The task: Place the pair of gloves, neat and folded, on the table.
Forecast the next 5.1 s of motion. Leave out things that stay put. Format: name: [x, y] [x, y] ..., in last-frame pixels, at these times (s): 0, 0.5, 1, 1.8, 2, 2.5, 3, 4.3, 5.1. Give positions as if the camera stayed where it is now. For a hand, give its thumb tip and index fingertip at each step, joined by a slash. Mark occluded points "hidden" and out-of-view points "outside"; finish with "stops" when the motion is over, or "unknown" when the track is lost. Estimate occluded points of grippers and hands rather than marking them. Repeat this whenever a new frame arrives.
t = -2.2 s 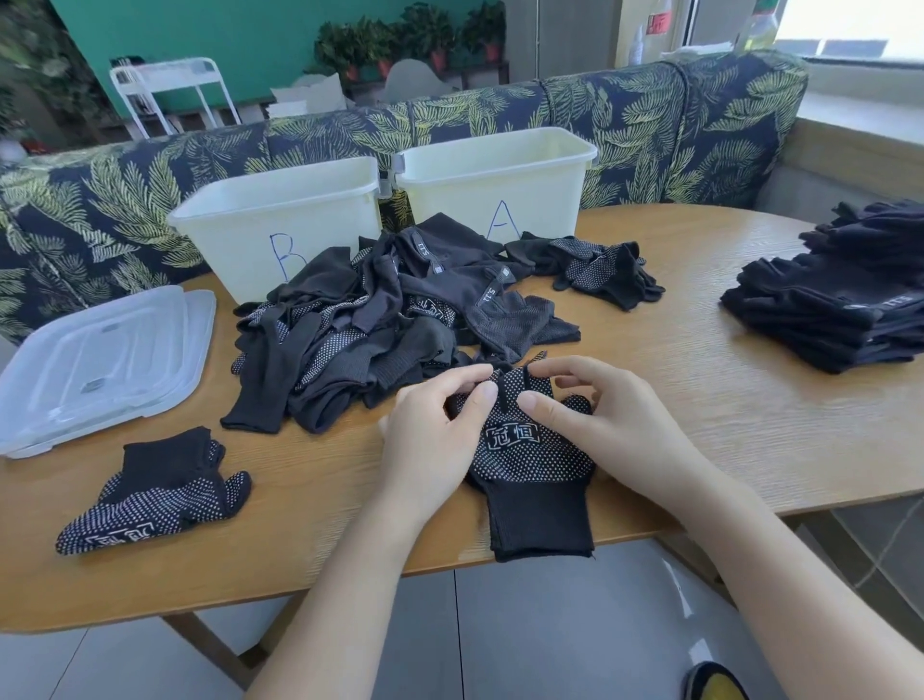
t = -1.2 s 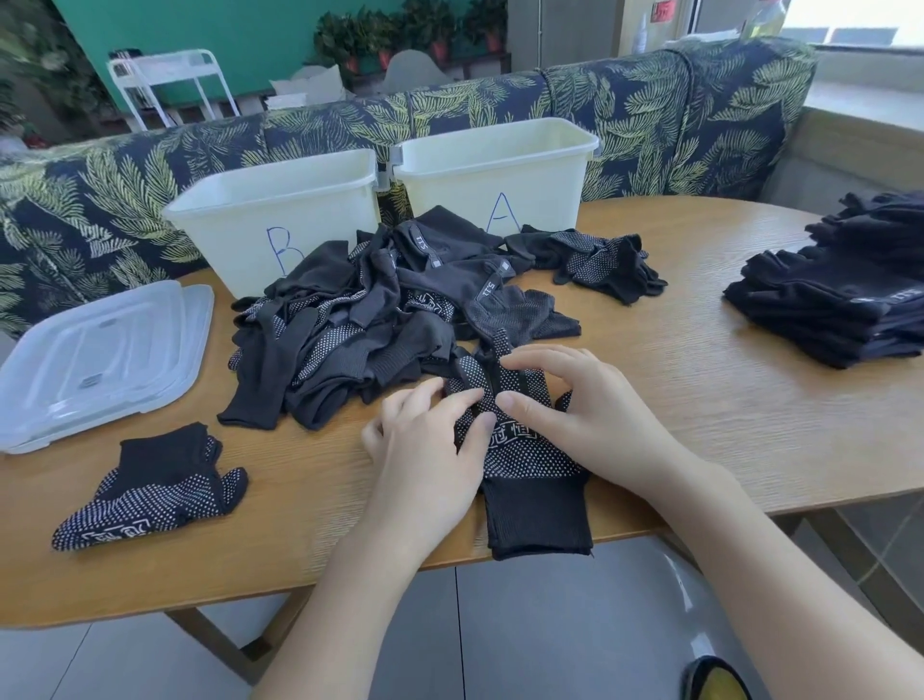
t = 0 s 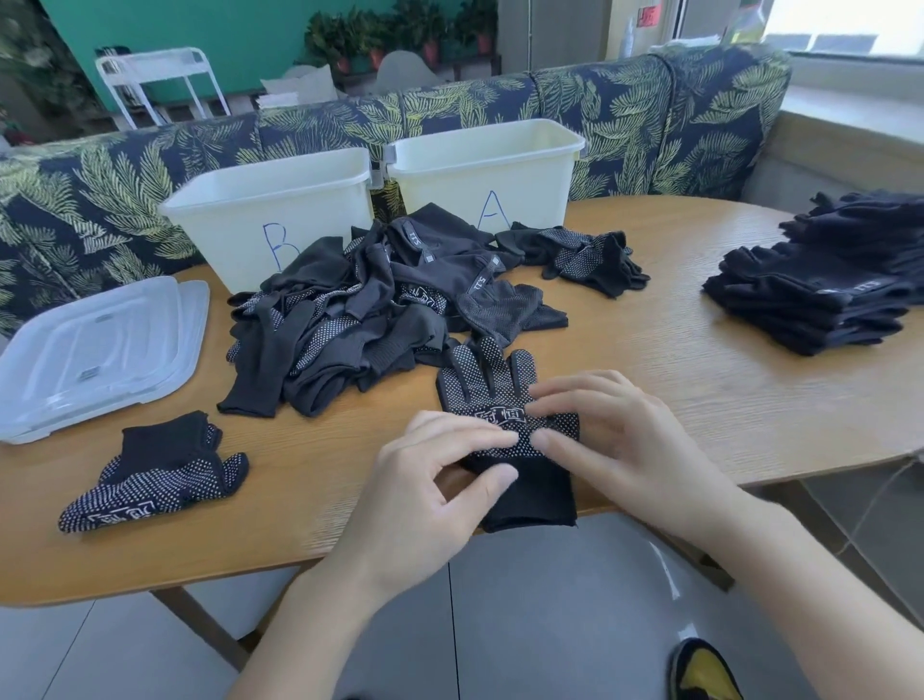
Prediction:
pair of black dotted gloves: [508, 426] [509, 434] [519, 447] [513, 408] [512, 406] [515, 415] [510, 415] [340, 403] [83, 459]
left hand: [509, 469]/[514, 438] [531, 558]/[513, 467] [511, 486]/[506, 475] [491, 396]/[474, 359] [490, 389]/[468, 353] [491, 422]/[505, 409] [502, 457]/[501, 409] [351, 402]/[346, 367] [101, 446]/[83, 414]
right hand: [535, 436]/[523, 416] [554, 510]/[543, 488] [550, 508]/[539, 456] [528, 383]/[554, 406] [525, 378]/[551, 399] [515, 441]/[522, 419] [524, 428]/[530, 425] [397, 390]/[379, 353] [148, 438]/[147, 410]

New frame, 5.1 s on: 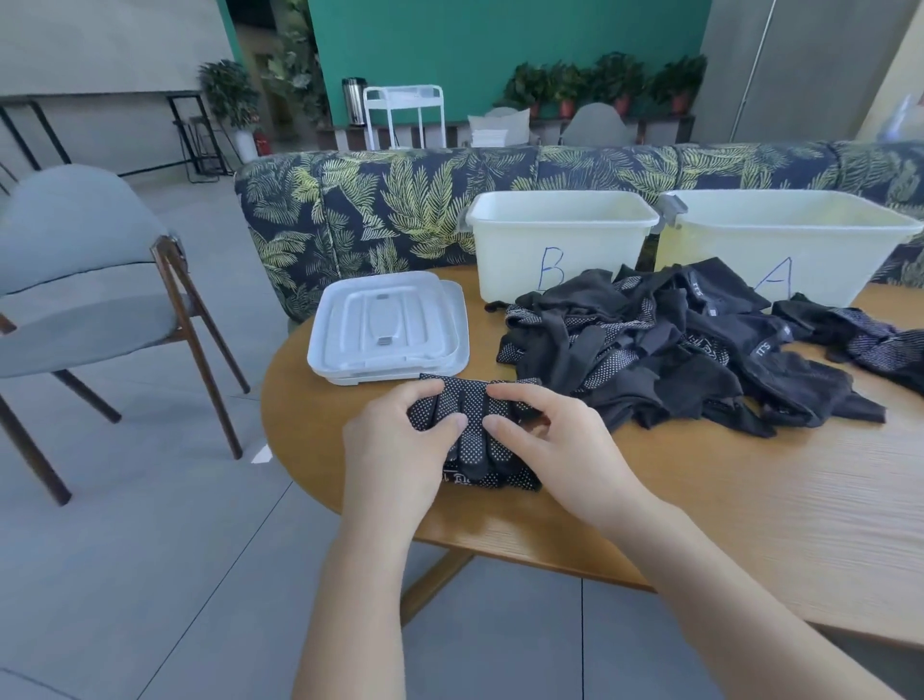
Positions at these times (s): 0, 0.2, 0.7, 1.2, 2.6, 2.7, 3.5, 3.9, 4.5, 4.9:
pair of black dotted gloves: [471, 423] [469, 435] [482, 437] [499, 443] [478, 437] stops
black glove with dotted palm: hidden hidden hidden [655, 385] [655, 385] [655, 385] [694, 430] [730, 472] [703, 468] [724, 438]
left hand: [460, 413]/[445, 381] [457, 423]/[444, 402] [469, 429]/[454, 410] [475, 422]/[459, 396] [751, 413]/[724, 371] [753, 414]/[730, 372] [833, 457]/[815, 424] [838, 452]/[823, 422] [764, 437]/[751, 405] [793, 417]/[798, 377]
right hand: [494, 418]/[489, 392] [482, 432]/[477, 404] [503, 449]/[514, 407] [534, 456]/[536, 425] [808, 461]/[797, 444] [806, 458]/[798, 443] [840, 456]/[819, 420] [827, 457]/[824, 441] [821, 482]/[819, 458] [871, 439]/[881, 414]

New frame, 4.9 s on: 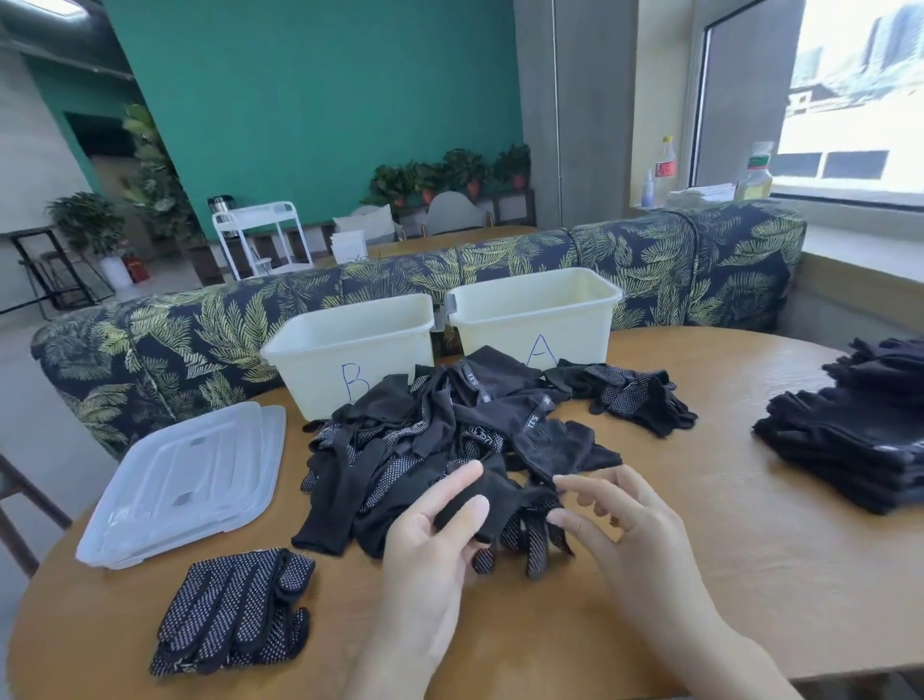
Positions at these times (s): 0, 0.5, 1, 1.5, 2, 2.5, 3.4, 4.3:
black glove with dotted palm: [502, 515] [498, 488] [526, 502] [558, 567] [565, 608] [555, 612] [545, 628] [545, 628]
black glove with dotted palm: hidden hidden hidden [472, 491] [472, 491] [472, 491] [471, 490] [413, 512]
left hand: [487, 510]/[488, 471] [515, 502]/[489, 449] [522, 515]/[495, 459] [532, 566]/[525, 502] [530, 586]/[523, 547] [495, 550]/[492, 528] [461, 508]/[450, 477] [375, 477]/[380, 479]
right hand: [549, 512]/[553, 487] [526, 483]/[525, 445] [531, 524]/[546, 450] [566, 555]/[573, 510] [578, 564]/[587, 540] [558, 534]/[565, 513] [547, 522]/[551, 507] [502, 569]/[511, 534]

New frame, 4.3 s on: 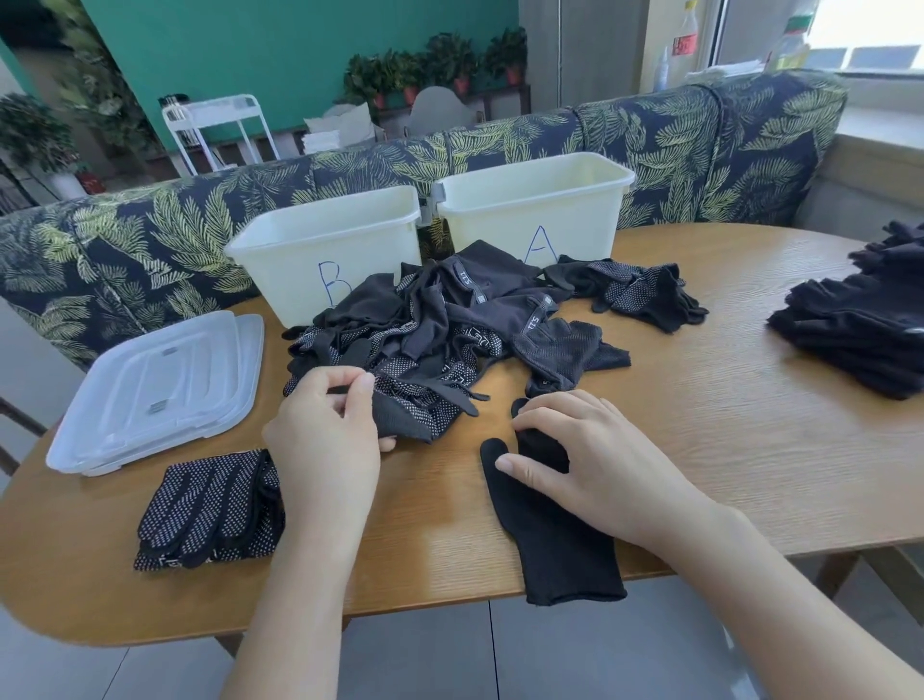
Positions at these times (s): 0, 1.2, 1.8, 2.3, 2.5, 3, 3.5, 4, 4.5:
black glove with dotted palm: [404, 407] [497, 407] [514, 412] [539, 436] [552, 456] [569, 491] [562, 491] stops
left hand: [359, 371]/[365, 373] [455, 368]/[468, 373] [501, 385]/[492, 360] [526, 441]/[514, 378] [537, 466]/[522, 398] [566, 516]/[542, 431] [562, 523]/[540, 436] [563, 525]/[542, 432] [507, 468]/[495, 431]
right hand: [502, 461]/[510, 428] [510, 404]/[509, 358] [533, 439]/[526, 379] [543, 424]/[550, 357] [555, 460]/[563, 374] [576, 523]/[584, 411] [586, 506]/[591, 418] [595, 443]/[593, 415] [594, 462]/[594, 429]

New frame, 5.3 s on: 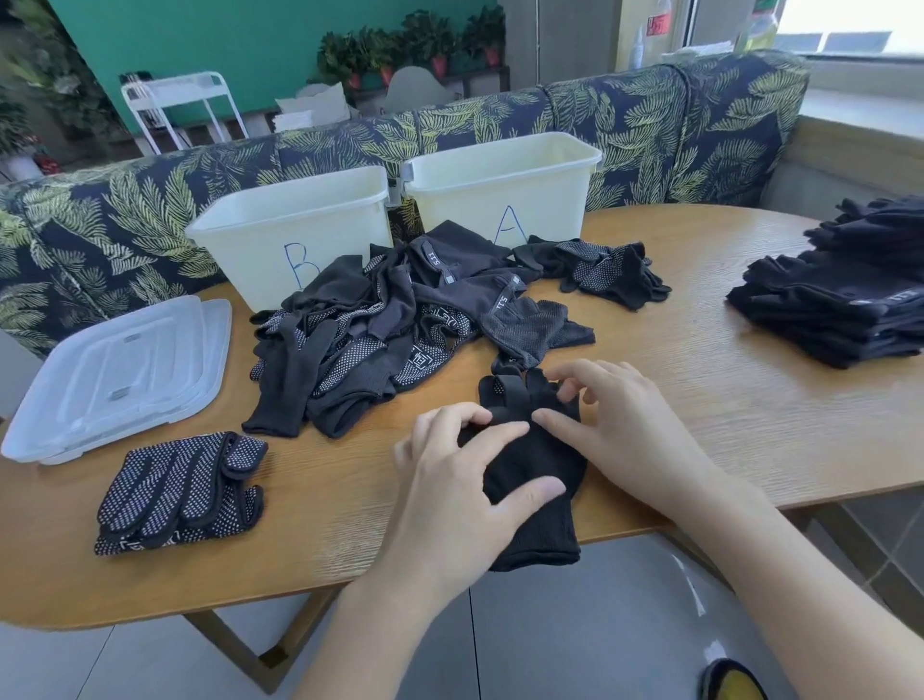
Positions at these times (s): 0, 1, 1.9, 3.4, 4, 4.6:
left hand: [561, 480]/[530, 423] [554, 480]/[495, 391] [555, 483]/[493, 388] [537, 551]/[529, 496] [510, 539]/[500, 524] [515, 548]/[514, 522]
right hand: [535, 414]/[543, 380] [543, 419]/[531, 384] [541, 403]/[534, 374] [547, 449]/[532, 416] [541, 631]/[522, 498] [569, 457]/[530, 452]

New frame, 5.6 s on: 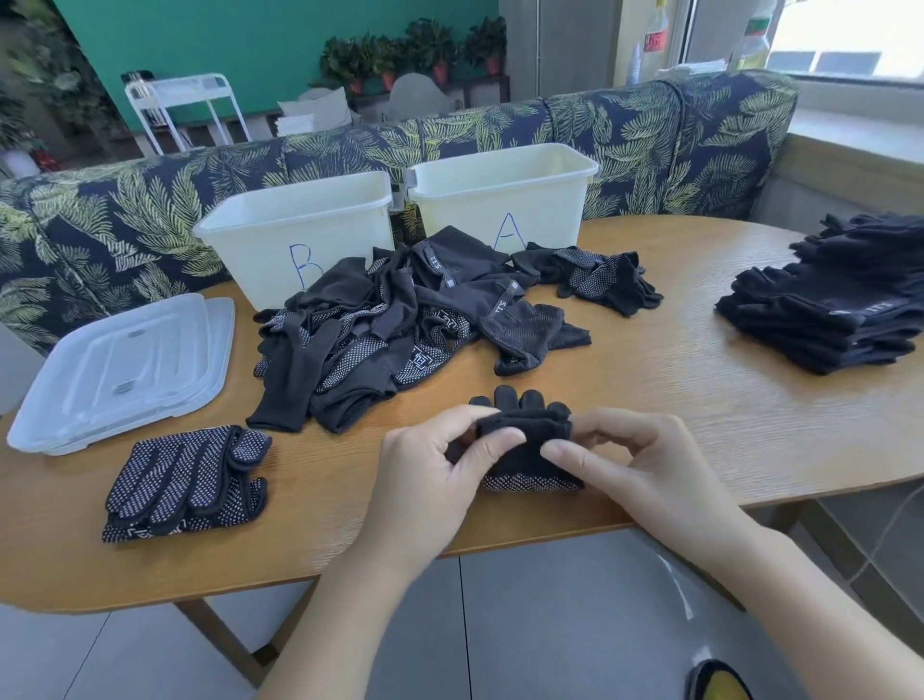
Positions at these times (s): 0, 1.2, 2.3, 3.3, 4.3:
black glove with dotted palm: [525, 469] [517, 448] [475, 436] [183, 443] [192, 471]
black glove with dotted palm: [524, 445] [516, 431] [477, 432] [198, 440] [204, 468]
left hand: [516, 428]/[512, 420] [500, 452]/[506, 435] [440, 398]/[441, 398] [138, 446]/[105, 403] [142, 470]/[130, 443]
right hand: [548, 451]/[549, 452] [523, 477]/[520, 445] [511, 430]/[509, 347] [197, 449]/[187, 409] [189, 474]/[211, 437]

